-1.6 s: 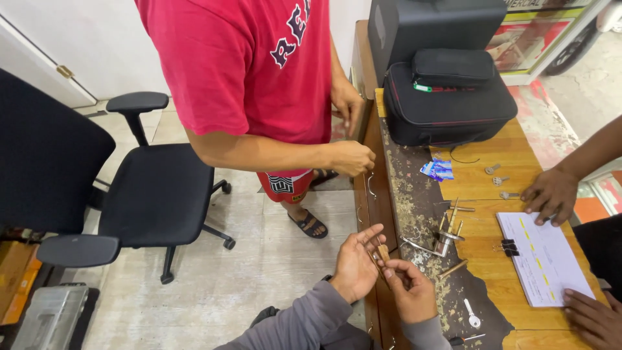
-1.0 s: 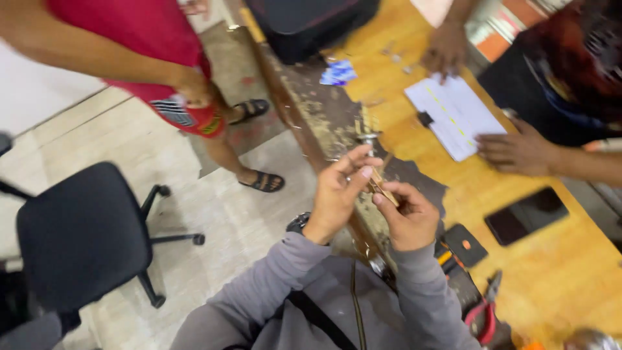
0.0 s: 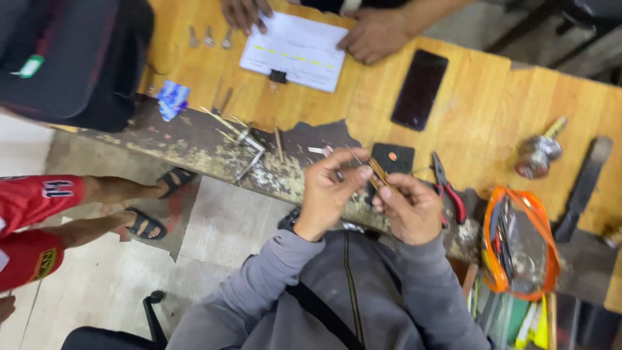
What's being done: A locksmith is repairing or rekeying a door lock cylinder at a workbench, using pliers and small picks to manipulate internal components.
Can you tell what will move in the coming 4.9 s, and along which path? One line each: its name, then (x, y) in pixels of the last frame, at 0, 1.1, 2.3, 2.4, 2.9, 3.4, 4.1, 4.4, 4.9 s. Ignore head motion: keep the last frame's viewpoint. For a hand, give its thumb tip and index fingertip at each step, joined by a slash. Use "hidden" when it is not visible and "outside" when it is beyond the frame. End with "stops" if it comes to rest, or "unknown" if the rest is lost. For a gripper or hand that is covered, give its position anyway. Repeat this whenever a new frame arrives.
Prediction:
flat wooden-handled pick: (378, 169) (289, 188) (364, 175) (369, 181) (431, 248) (497, 227) (525, 230) (524, 223) (489, 238)
brown wooden-handled pick: (375, 182) (314, 187) (350, 185) (359, 193) hidden hidden hidden hidden hidden
orange-rimmed clear tool pouch: (520, 243) (520, 243) (520, 243) (520, 243) (520, 243) (503, 226) (505, 228) (506, 233) (517, 235)
left hand: (368, 170)/(364, 150) (269, 193)/(271, 183) (338, 163)/(347, 153) (346, 171)/(352, 157) (436, 236)/(439, 224) (481, 252)/(484, 237) (466, 250)/(466, 240) (464, 266)/(473, 257) (459, 268)/(479, 250)
right hand: (384, 191)/(391, 178) (308, 192)/(307, 179) (369, 187)/(371, 170) (374, 192)/(372, 174) (421, 246)/(420, 242) (500, 236)/(500, 230) (502, 229)/(516, 225) (519, 235)/(525, 216) (534, 244)/(530, 228)

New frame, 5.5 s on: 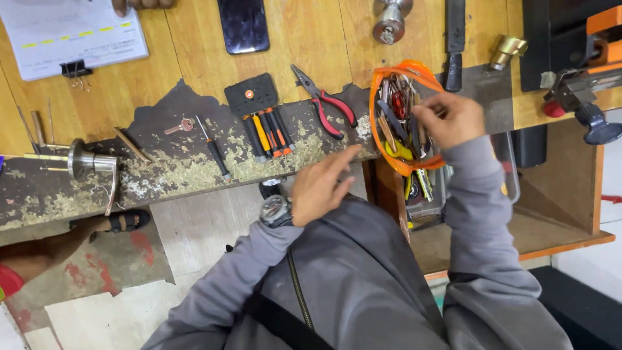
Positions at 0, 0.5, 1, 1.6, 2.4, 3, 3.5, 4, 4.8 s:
silver lever door handle with lock cylinder: (93, 161) (93, 161) (93, 161) (93, 161) (93, 161) (93, 161) (93, 161) (98, 154) (146, 145)
slim wooden-handled pick: (420, 122) (324, 154) (123, 254) (90, 268) (176, 172) (197, 115) (140, 107) (93, 84) (198, 135)
long brass mounting screw: (132, 145) (132, 145) (132, 145) (132, 145) (132, 145) (132, 145) (120, 136) (64, 117) (56, 121)
left hand: (349, 181)/(358, 146) (256, 182)/(256, 163) (66, 279)/(58, 262) (30, 293)/(30, 283) (122, 228)/(114, 219) (59, 183)/(51, 172) (36, 190)/(12, 179) (72, 186)/(75, 187) (16, 152)/(21, 134)
right hand: (412, 113)/(418, 110) (326, 153)/(317, 143) (162, 228)/(144, 237) (130, 245)/(116, 246) (165, 178)/(159, 176) (182, 127)/(183, 131) (140, 126)/(164, 122) (94, 95)/(124, 96) (195, 147)/(199, 151)

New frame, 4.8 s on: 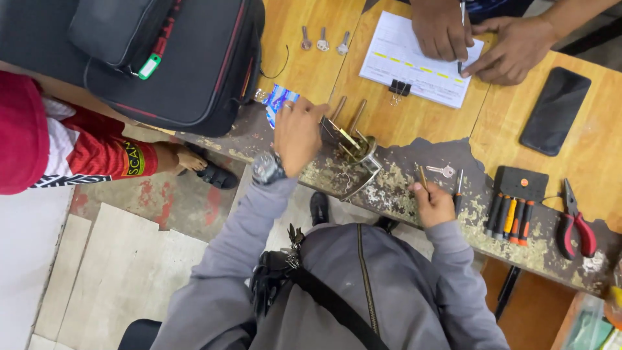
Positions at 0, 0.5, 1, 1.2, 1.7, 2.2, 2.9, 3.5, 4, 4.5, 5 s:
silver lever door handle with lock cylinder: (368, 158) (360, 172) (350, 187) (305, 206) (315, 232) (369, 258) (357, 260) (363, 229) (361, 210) (374, 204) (386, 235)
slim wooden-handled pick: (423, 178) (431, 173) (402, 145) (391, 135) (364, 110) (369, 113) (388, 143) (443, 163) (514, 194) (478, 182) (523, 186)
left hand: (313, 119)/(327, 110) (372, 161)/(381, 154) (346, 179)/(355, 168) (310, 193)/(307, 180) (322, 225)/(312, 224) (388, 253)/(375, 241) (374, 247)/(363, 232) (395, 215)/(386, 193) (405, 199)/(400, 181) (409, 184)/(407, 174) (422, 214)/(419, 200)
right hand: (416, 185)/(410, 188) (423, 179)/(413, 183) (389, 161)/(384, 149) (364, 131)/(360, 115) (371, 120)/(364, 102) (377, 122)/(364, 105) (388, 154)/(378, 159) (437, 173)/(428, 163) (522, 188)/(508, 205) (495, 164)/(460, 178) (501, 179)/(498, 177)

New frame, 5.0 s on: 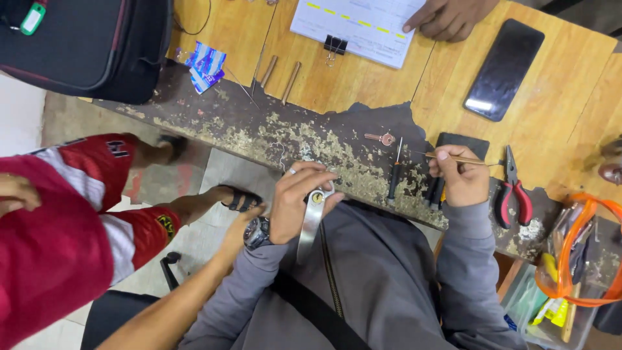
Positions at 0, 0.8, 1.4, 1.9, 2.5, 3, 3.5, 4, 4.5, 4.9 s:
silver lever door handle with lock cylinder: (313, 212) (409, 322) outside outside (508, 313) (513, 320) (520, 315) (521, 315) (527, 313) (528, 313)
slim wooden-handled pick: (462, 159) (488, 249) (469, 349) outside (562, 236) (571, 210) (568, 220) (556, 228) (560, 241) (550, 230)
orange-rimmed clear tool pouch: (585, 250) (585, 250) (585, 250) (585, 250) (568, 240) (564, 236) stops
left hand: (340, 191)/(336, 176) (438, 302)/(435, 292) outside outside (519, 289)/(537, 274) (521, 290)/(544, 278) (518, 281)/(539, 273) (532, 283)/(549, 274) (528, 284)/(544, 272) (533, 286)/(546, 276)
right hand: (440, 152)/(438, 149) (473, 247)/(464, 238) outside/(461, 339) (608, 304)/(603, 319) (555, 240)/(555, 230) (560, 223)/(563, 210) (565, 229)/(564, 204) (556, 235)/(548, 221) (564, 248)/(553, 234) (571, 234)/(548, 218)

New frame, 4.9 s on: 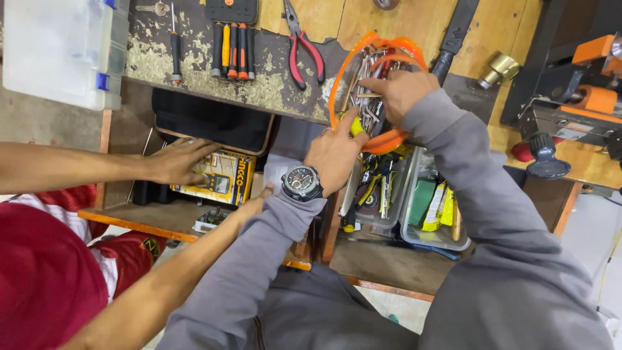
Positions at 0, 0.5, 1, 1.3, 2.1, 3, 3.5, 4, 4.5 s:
silver lever door handle with lock cylinder: (351, 185) (352, 183) (355, 183) (350, 183) (313, 222) (256, 279) (264, 296) (272, 334) (338, 311)
slim wooden-handled pick: (369, 95) (402, 86) (382, 84) (372, 85) (353, 192) (265, 300) (279, 326) outside outside
orange-rimmed clear tool pouch: (377, 93) (381, 98) (379, 97) (381, 96) (392, 109) stops
thin metal tension wrench: hidden hidden hidden hidden (331, 200) (242, 298) (265, 299) (277, 336) hidden
left hand: (350, 153)/(363, 141) (350, 154)/(363, 142) (355, 157)/(365, 145) (357, 154)/(369, 143) (308, 228)/(312, 200) (268, 282)/(266, 253) (280, 294)/(281, 266) (288, 348)/(297, 309) (354, 317)/(361, 282)
right hand: (386, 94)/(366, 83) (397, 97)/(397, 84) (380, 89)/(376, 79) (372, 91)/(371, 80) (328, 205)/(321, 193) (240, 297)/(239, 299) (253, 317)/(251, 318) outside (337, 338)/(336, 340)

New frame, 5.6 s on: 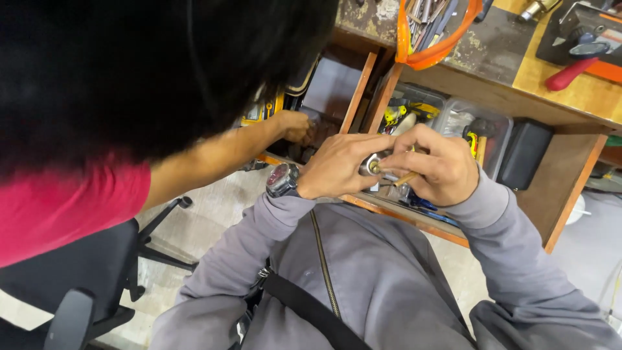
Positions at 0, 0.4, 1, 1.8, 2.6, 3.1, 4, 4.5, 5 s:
silver lever door handle with lock cylinder: (375, 163) (379, 163) (383, 166) (383, 170) (382, 166) (386, 162) (384, 156) (406, 147) (405, 138)
slim wooden-handled pick: (404, 179) (405, 178) (409, 184) (413, 187) (406, 184) (420, 177) (456, 175) (498, 161) (535, 164)
thin metal tension wrench: hidden hidden hidden hidden hidden hidden (397, 158) (422, 148) (422, 138)
left hand: (383, 178)/(400, 147) (392, 179)/(397, 161) (399, 179)/(403, 164) (398, 185)/(407, 163) (388, 177)/(402, 158) (399, 169)/(413, 154) (387, 168)/(417, 146) (404, 162)/(441, 137) (414, 158)/(445, 126)
right hand: (387, 163)/(387, 164) (392, 163)/(387, 163) (397, 168)/(391, 165) (405, 170)/(398, 169) (397, 169)/(393, 167) (403, 167)/(398, 158) (416, 174)/(415, 163) (446, 163)/(455, 155) (471, 144)/(486, 144)

